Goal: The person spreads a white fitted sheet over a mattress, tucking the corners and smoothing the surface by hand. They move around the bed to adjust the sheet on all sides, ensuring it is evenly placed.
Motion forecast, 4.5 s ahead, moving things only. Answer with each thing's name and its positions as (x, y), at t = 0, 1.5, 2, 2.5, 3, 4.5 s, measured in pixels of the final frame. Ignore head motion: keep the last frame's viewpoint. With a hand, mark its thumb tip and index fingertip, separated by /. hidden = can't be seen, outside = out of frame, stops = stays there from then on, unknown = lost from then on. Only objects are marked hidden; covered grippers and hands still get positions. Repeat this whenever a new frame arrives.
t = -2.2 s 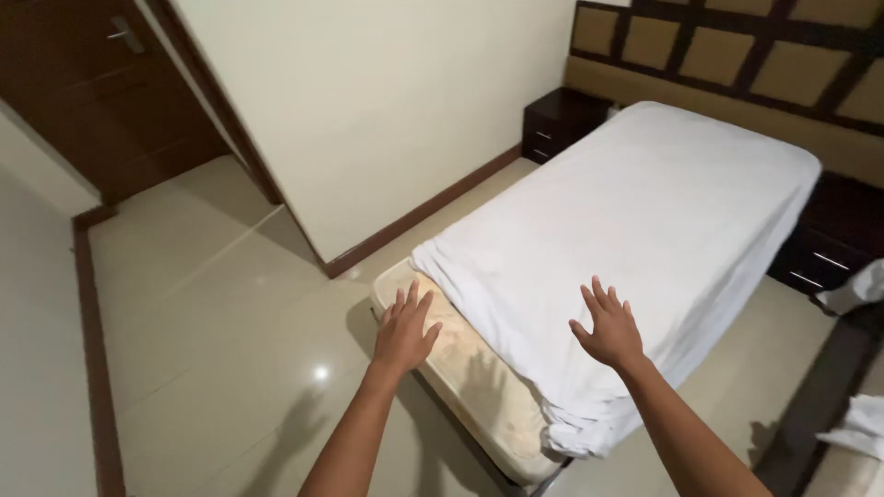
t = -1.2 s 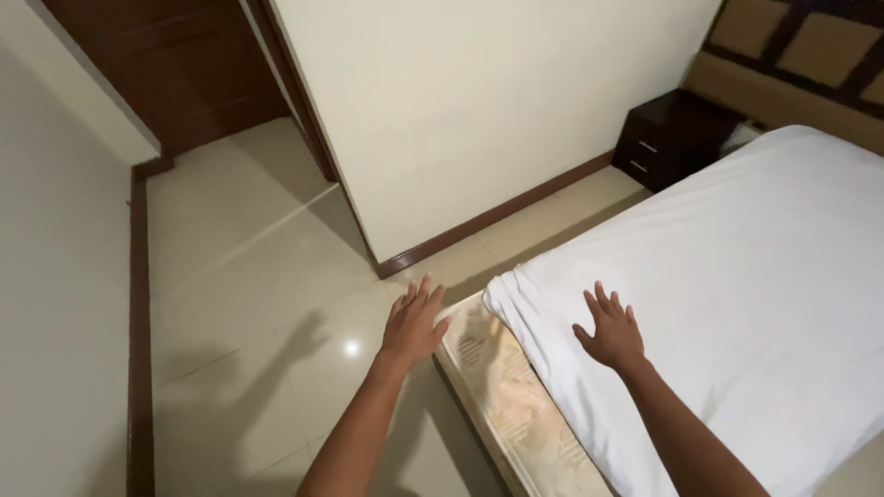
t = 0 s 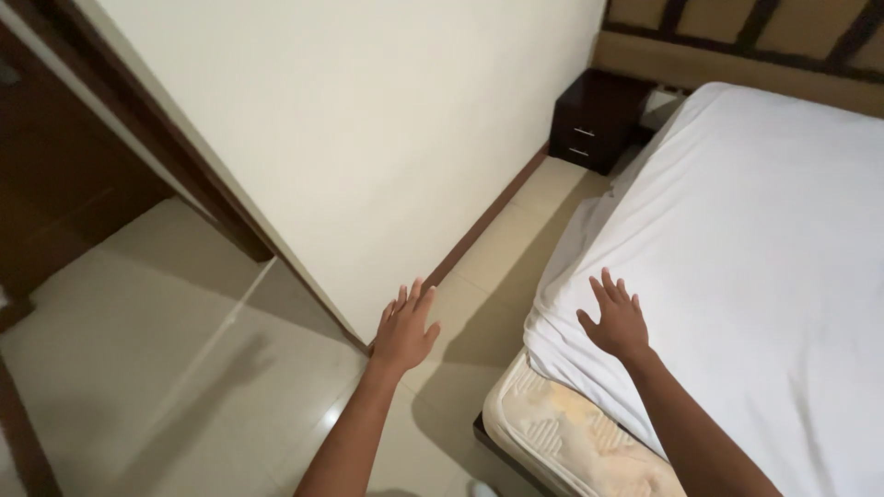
left hand: (437, 324)/(431, 288) (476, 171)/(482, 148) (494, 156)/(501, 135) (520, 116)/(527, 97) (539, 79)/(546, 62) (597, 53)/(606, 46)
right hand: (579, 314)/(592, 277) (573, 218)/(598, 197) (572, 208)/(599, 189) (591, 161)/(617, 143) (602, 127)/(626, 112) (625, 86)/(646, 80)

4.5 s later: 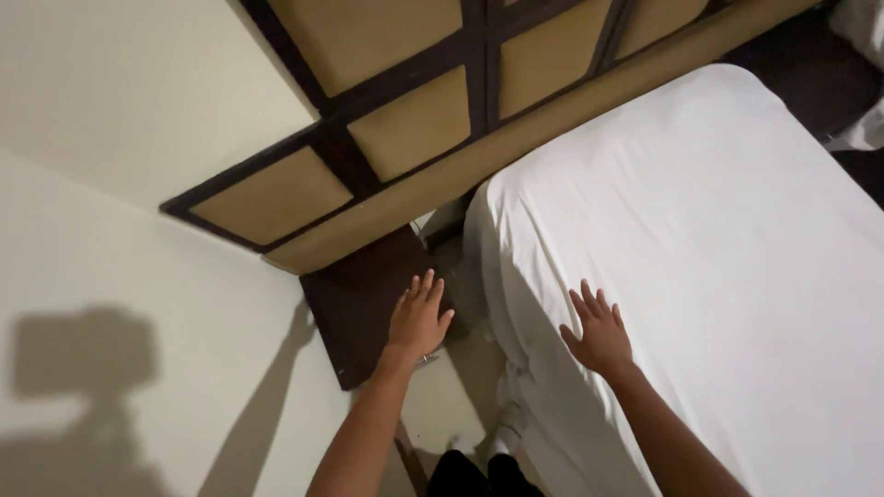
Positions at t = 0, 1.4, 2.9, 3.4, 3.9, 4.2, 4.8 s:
white fitted sheet: (711, 297) (655, 344) (653, 341) (666, 355) (677, 366) (671, 354) (668, 324)
left hand: (450, 312)/(438, 279) (491, 285)/(498, 267) (496, 282)/(496, 281) (511, 288)/(515, 265) (531, 318)/(534, 285) (532, 309)/(532, 281) (543, 302)/(540, 273)
right hand: (561, 328)/(572, 290) (513, 322)/(517, 295) (512, 312)/(521, 285) (524, 325)/(531, 293) (527, 355)/(537, 322) (560, 326)/(578, 299) (560, 326)/(575, 299)

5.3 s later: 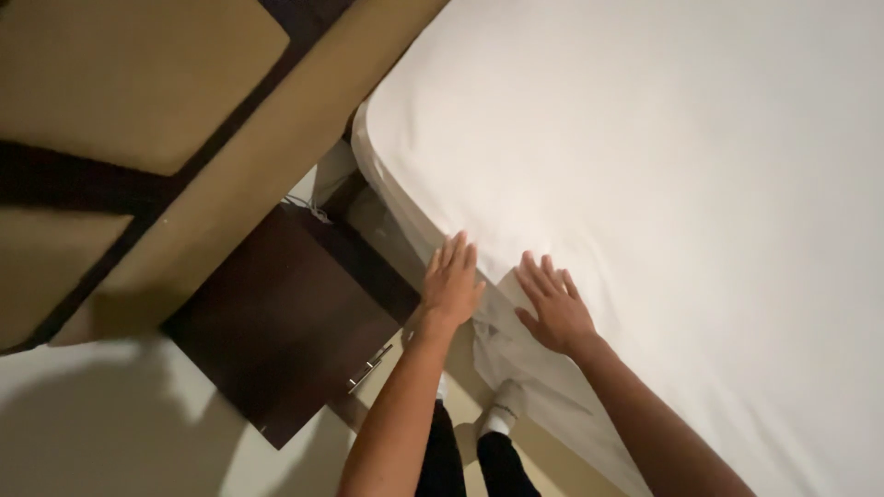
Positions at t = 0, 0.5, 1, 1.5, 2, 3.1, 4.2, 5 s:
left hand: (482, 282)/(471, 242) (461, 287)/(450, 238) (479, 295)/(461, 237) (488, 312)/(461, 254) (527, 344)/(493, 287) (693, 494)/(650, 451) outside outside
right hand: (518, 311)/(518, 266) (543, 284)/(559, 236) (592, 271)/(614, 214) (619, 279)/(640, 217) (655, 308)/(679, 245) (795, 402)/(822, 338) outside outside

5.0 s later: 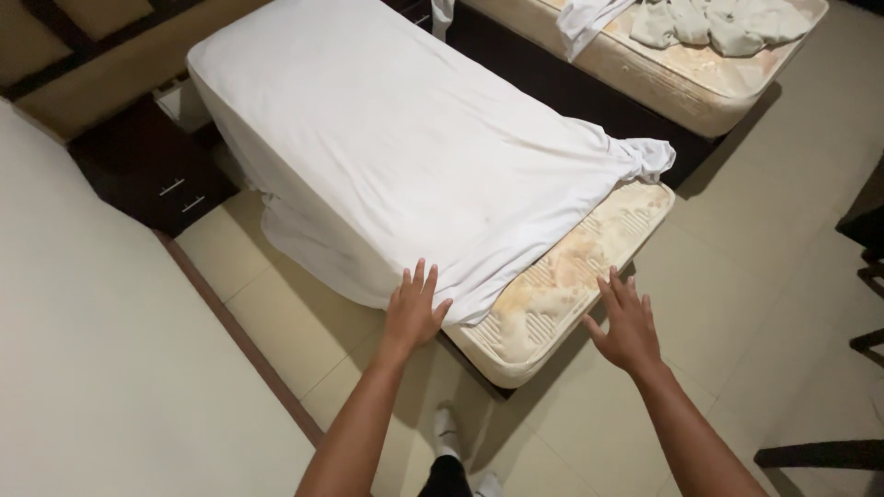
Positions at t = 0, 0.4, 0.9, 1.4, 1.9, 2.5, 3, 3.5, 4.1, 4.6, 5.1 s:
white fitted sheet: (401, 145) (401, 145) (401, 145) (423, 244) (414, 239) (399, 237) (410, 237) (424, 243) (424, 250) stops
left hand: (449, 301)/(433, 266) (456, 342)/(439, 309) (473, 365)/(455, 332) (469, 349)/(465, 331) (422, 320)/(424, 321) (461, 333)/(434, 315) (452, 343)/(444, 318) (479, 375)/(477, 350) (494, 372)/(472, 354) (488, 371)/(456, 362) (485, 361)/(456, 350)
right hand: (585, 319)/(603, 277) (560, 350)/(567, 311) (525, 349)/(523, 316) (498, 346)/(490, 313) (482, 336)/(474, 306) (466, 320)/(454, 297) (476, 318)/(462, 306) (512, 353)/(493, 342) (501, 370)/(492, 337) (490, 359)/(476, 336) (487, 355)/(475, 331)

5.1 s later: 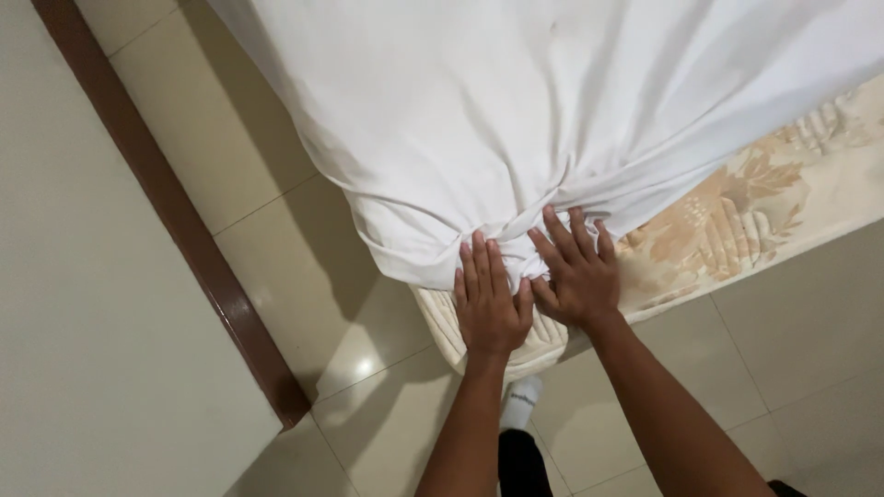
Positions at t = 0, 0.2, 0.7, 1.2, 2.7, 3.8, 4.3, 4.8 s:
white fitted sheet: (525, 76) (527, 78) (550, 71) outside outside outside outside outside
left hand: (524, 279)/(489, 241) (525, 279)/(490, 242) (528, 275)/(496, 234) (549, 243)/(510, 196) (524, 119)/(505, 48) (510, 118)/(487, 48) (543, 195)/(532, 141) (553, 108)/(528, 38)
right hand: (531, 272)/(534, 228) (532, 272)/(537, 229) (537, 269)/(545, 224) (557, 237)/(562, 185) (602, 150)/(599, 115) (551, 147)/(534, 92) (580, 135)/(599, 77) (581, 146)/(590, 116)

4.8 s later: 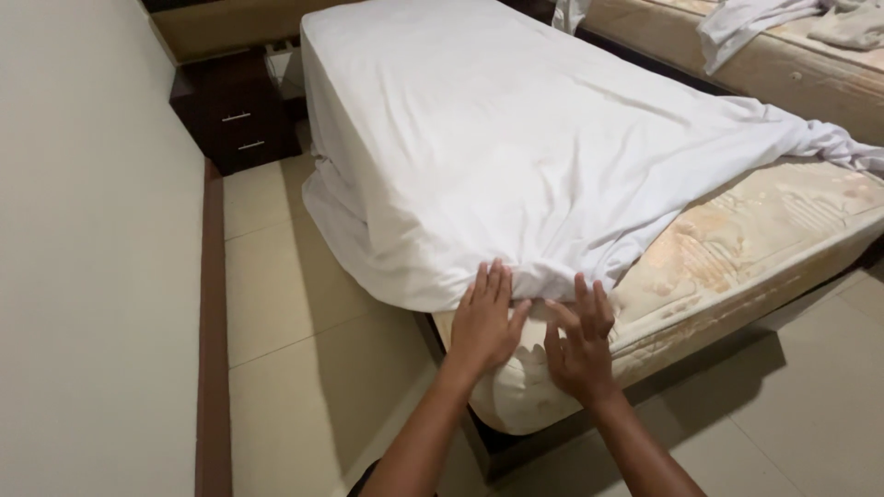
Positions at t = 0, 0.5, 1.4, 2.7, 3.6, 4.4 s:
white fitted sheet: (483, 131) (490, 124) (500, 133) (499, 154) (508, 150) (492, 150)
left hand: (528, 303)/(503, 266) (525, 297)/(507, 257) (531, 313)/(529, 283) (534, 356)/(540, 316) (537, 343)/(543, 303) (506, 384)/(516, 363)
right hand: (552, 324)/(552, 301) (533, 319)/(535, 274) (548, 312)/(540, 285) (602, 383)/(591, 358) (578, 352)/(566, 332) (555, 396)/(543, 365)

